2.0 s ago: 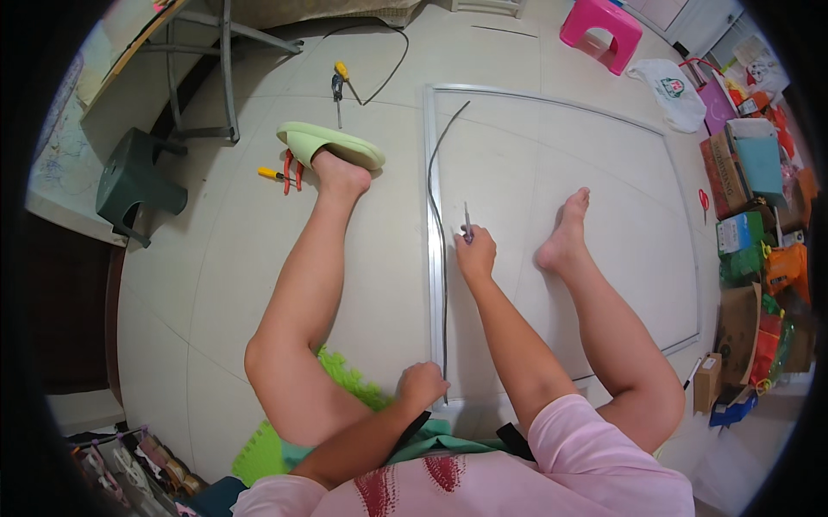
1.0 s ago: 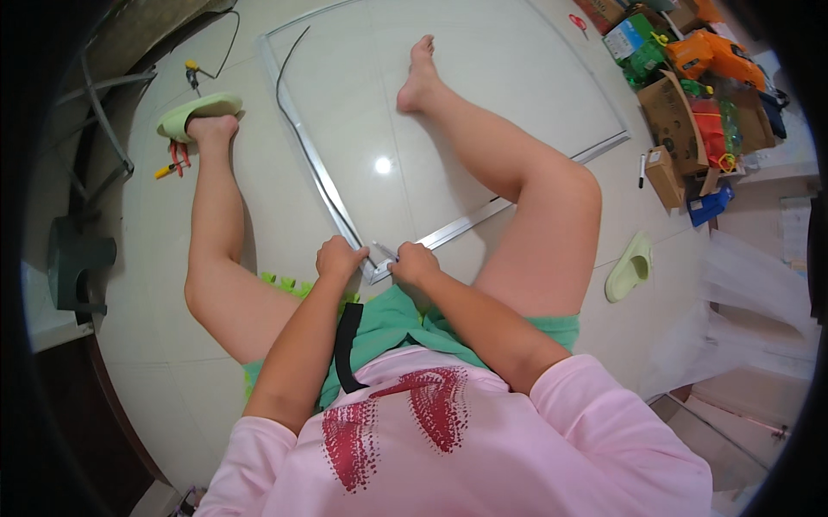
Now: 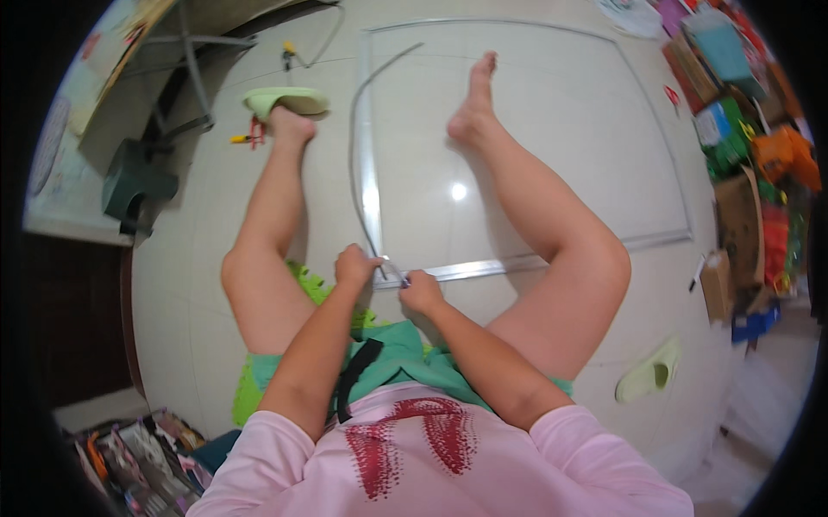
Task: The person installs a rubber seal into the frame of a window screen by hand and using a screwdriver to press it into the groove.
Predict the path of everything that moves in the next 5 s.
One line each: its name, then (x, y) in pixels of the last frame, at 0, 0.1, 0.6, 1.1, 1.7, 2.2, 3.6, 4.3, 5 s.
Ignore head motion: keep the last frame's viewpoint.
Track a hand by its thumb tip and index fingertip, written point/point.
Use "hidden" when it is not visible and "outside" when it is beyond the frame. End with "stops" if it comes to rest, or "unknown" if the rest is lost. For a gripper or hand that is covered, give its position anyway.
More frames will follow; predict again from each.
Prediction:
purple-handled screwdriver: (400, 277) (395, 274) (398, 249) (391, 254) (397, 251) (402, 251) (415, 265) (448, 215) (425, 193)
black rubber seal strip: (352, 149) (346, 150) (351, 145) (344, 156) (363, 143) (372, 138) (399, 151) (432, 98) (413, 69)
left hand: (381, 262)/(360, 259) (375, 266)/(354, 261) (388, 264)/(370, 272) (387, 266)/(376, 275) (382, 269)/(373, 277) (380, 277)/(371, 279) (384, 281)/(371, 285) (350, 260)/(346, 257) (225, 232)/(226, 233)
right hand: (401, 286)/(404, 287) (397, 286)/(400, 287) (393, 259)/(400, 257) (378, 269)/(395, 267) (390, 265)/(399, 264) (390, 266)/(396, 268) (404, 279)/(409, 276) (424, 213)/(429, 225) (408, 186)/(412, 200)

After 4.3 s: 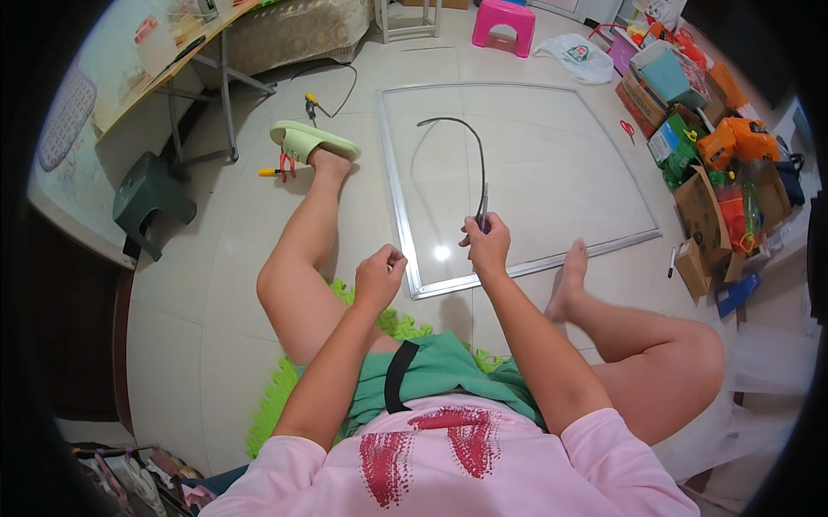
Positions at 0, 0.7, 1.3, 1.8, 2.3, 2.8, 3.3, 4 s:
purple-handled screwdriver: (485, 217) (461, 209) (436, 178) (354, 152) (365, 168) (382, 110) (388, 67) (344, 106)
black rubber seal strip: (475, 134) (454, 119) (416, 103) (336, 113) (332, 125) (323, 130) (323, 131) (331, 131)
long black rubber seal strip: (354, 70) (354, 70) (354, 70) (354, 70) (354, 70) (354, 70) (354, 70) (328, 54)
short black rubber seal strip: (422, 48) (422, 48) (422, 48) (422, 48) (422, 48) (422, 48) (412, 60) (360, 83)
left hand: (404, 260)/(399, 259) (288, 228)/(287, 230) (315, 309)/(305, 302) (305, 318)/(298, 316) (366, 110)/(361, 103) (355, 121)/(353, 111) (357, 122)/(356, 110) (356, 131)/(356, 124)
right hand: (469, 216)/(471, 227) (448, 204)/(450, 215) (429, 172)/(431, 184) (347, 157)/(352, 162) (351, 160)/(355, 166) (379, 109)/(382, 114) (392, 70)/(391, 68) (351, 108)/(350, 107)

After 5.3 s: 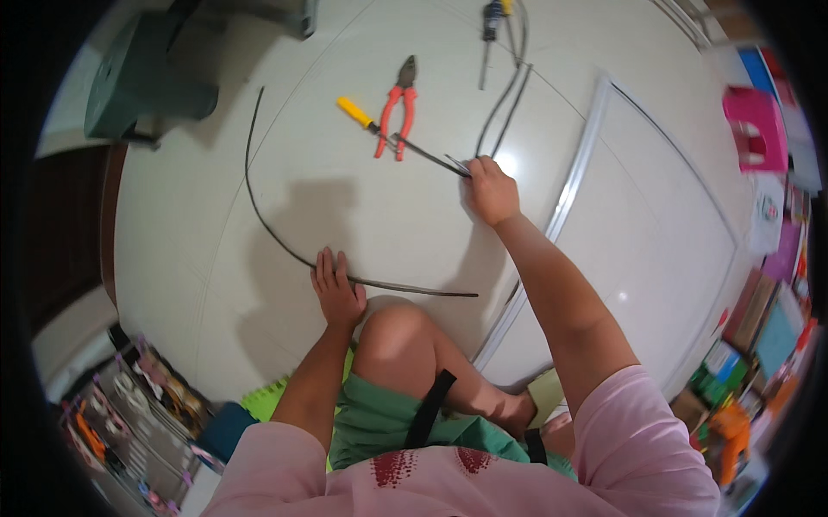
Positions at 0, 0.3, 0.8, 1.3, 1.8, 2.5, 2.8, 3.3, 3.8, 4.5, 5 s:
purple-handled screwdriver: (462, 167) (555, 199) (594, 445) (575, 463) (608, 468) (498, 387) (519, 385) (532, 335) (508, 341) (503, 359) (517, 318)
black rubber seal strip: (291, 252) (290, 231) (382, 173) (400, 167) (345, 210) stops
long black rubber seal strip: (516, 71) (566, 120) (554, 401) (544, 428) (615, 414) (503, 307) (585, 306) (593, 245) (583, 250) (562, 257) (569, 249)
short black rubber seal strip: (511, 116) (609, 195) (623, 420) (611, 447) (546, 458) (488, 378) (510, 364) (512, 311) (504, 306) (523, 332) (523, 332)
left hand: (358, 285)/(342, 256) (351, 258)/(341, 237) (396, 221)/(403, 218) (401, 247)/(417, 243) (493, 335)/(505, 305) (502, 347)/(499, 341) (578, 342)/(591, 325) (527, 259)/(525, 258) (470, 347)/(459, 342) (470, 365)/(463, 364) (470, 375)/(470, 368)
right hand: (473, 178)/(475, 171) (547, 222)/(554, 219) (593, 437)/(593, 431) (575, 458)/(574, 452) (582, 463)/(592, 452) (477, 391)/(482, 390) (498, 384)/(503, 379) (513, 337)/(515, 335) (493, 348)/(493, 345) (493, 365)/(494, 361) (501, 322)/(506, 324)

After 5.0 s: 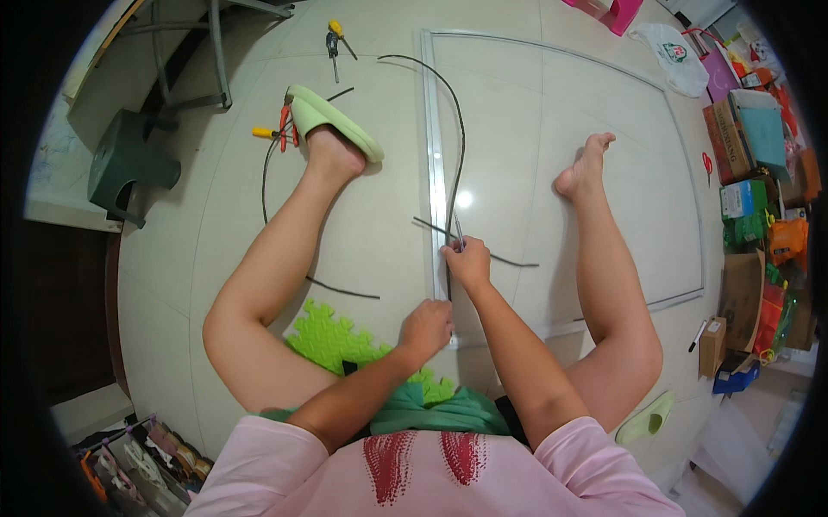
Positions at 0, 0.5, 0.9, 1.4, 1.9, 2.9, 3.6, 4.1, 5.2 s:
purple-handled screwdriver: (459, 239) (459, 123) (458, 99) (461, 101) (469, 112) (401, 277) (431, 307) (448, 327) (477, 301)
black rubber seal strip: (264, 200) (264, 200) (264, 200) (264, 200) (264, 200) (257, 202) (333, 242) (355, 235) (453, 228)
long black rubber seal strip: (462, 149) (444, 131) (444, 126) (451, 135) (453, 136) (454, 136) (422, 186) (429, 173) (460, 204)
left hand: (449, 327)/(445, 319) (452, 333)/(462, 279) (454, 333)/(465, 276) unknown
right hand: (444, 249)/(454, 253) (440, 135)/(448, 143) (444, 102)/(451, 113) (448, 105)/(453, 118) (451, 118)/(460, 130) (397, 292)/(413, 291) (413, 321)/(418, 323) (430, 344)/(438, 344) (454, 307)/(454, 308)

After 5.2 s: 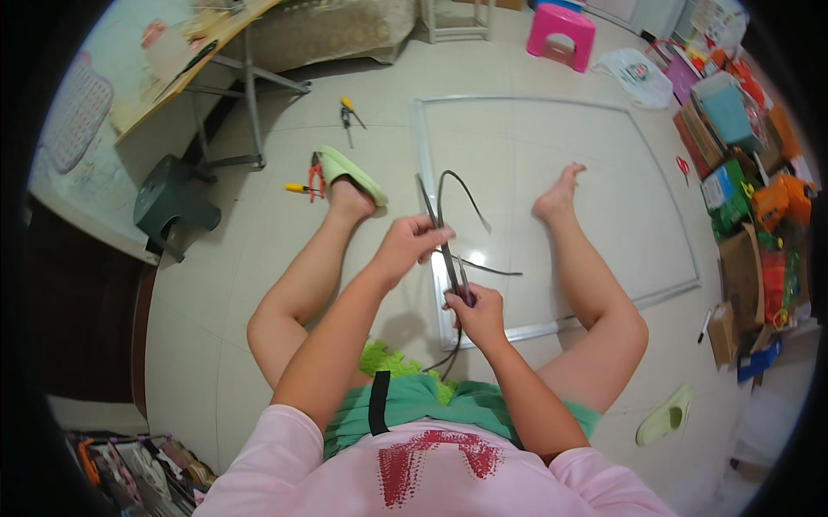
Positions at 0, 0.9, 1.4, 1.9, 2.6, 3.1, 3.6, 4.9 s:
purple-handled screwdriver: (466, 291) (459, 307) (460, 290) (453, 221) (467, 224) (483, 268) (463, 260) (397, 163)
black rubber seal strip: (436, 226) (359, 193) (423, 245) (415, 173) (347, 137) (443, 136) (433, 126) (286, 140)
long black rubber seal strip: (441, 213) (371, 191) (432, 233) (437, 163) (452, 152) (478, 211) (461, 216) (382, 139)
short black rubber seal strip: (483, 268) (483, 268) (483, 268) (483, 268) (483, 268) (468, 271) (449, 263) (352, 195)
left hand: (449, 234)/(449, 237) (281, 88)/(287, 91) (453, 327)/(449, 316) (406, 247)/(408, 251) (369, 166)/(370, 169) (420, 250)/(411, 244) (406, 217)/(401, 215) (330, 199)/(329, 200)
right hand: (447, 296)/(448, 299) (443, 315)/(457, 317) (442, 292)/(442, 293) (435, 222)/(435, 220) (454, 222)/(456, 219) (480, 278)/(484, 274) (453, 271)/(457, 274) (391, 173)/(394, 172)

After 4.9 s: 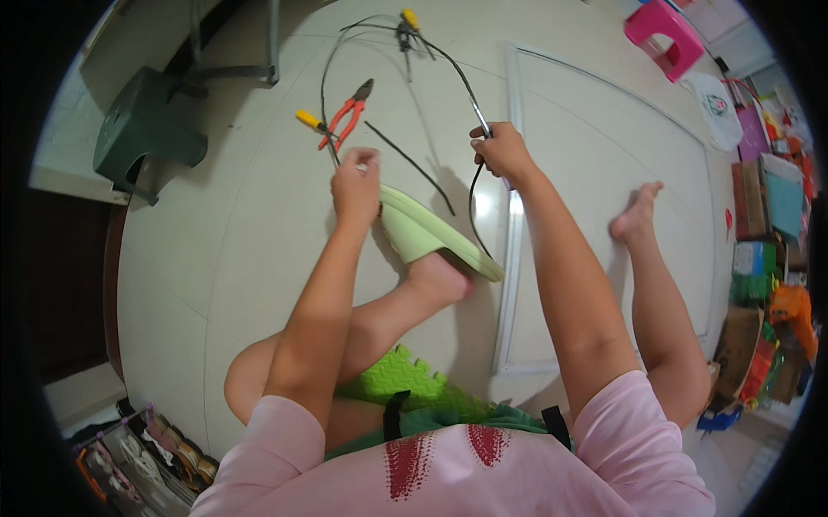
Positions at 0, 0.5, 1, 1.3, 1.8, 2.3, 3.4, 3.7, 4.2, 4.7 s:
purple-handled screwdriver: (485, 129) (557, 273) (523, 304) (525, 298) (524, 306) (518, 303) (507, 304) (507, 309) (517, 315) (500, 314)
black rubber seal strip: (330, 58) (384, 107) stops
long black rubber seal strip: (466, 84) (515, 182) (504, 170) (509, 154) (505, 150) (505, 159) (518, 155) (518, 161) (520, 171) (514, 163)
aluminium window screen frame: (615, 213) (615, 213) (615, 213) (616, 223) (625, 235) (625, 235) (612, 222) (613, 227) (608, 234) (611, 236)
left hand: (377, 157)/(373, 156) (501, 337)/(478, 321) (488, 337)/(473, 320) (501, 324)/(485, 311) (490, 329)/(477, 324) (485, 322)/(471, 326) (453, 309)/(438, 315) (452, 313)/(437, 319) (452, 321)/(439, 326) (454, 328)/(443, 334)
right hand: (476, 143)/(475, 138) (533, 286)/(549, 279) (516, 316)/(520, 314) (513, 302)/(519, 302) (510, 311)/(514, 312) (506, 309)/(509, 310) (493, 309)/(497, 313) (494, 314)/(499, 317) (499, 317)/(505, 321) (482, 320)/(486, 322)

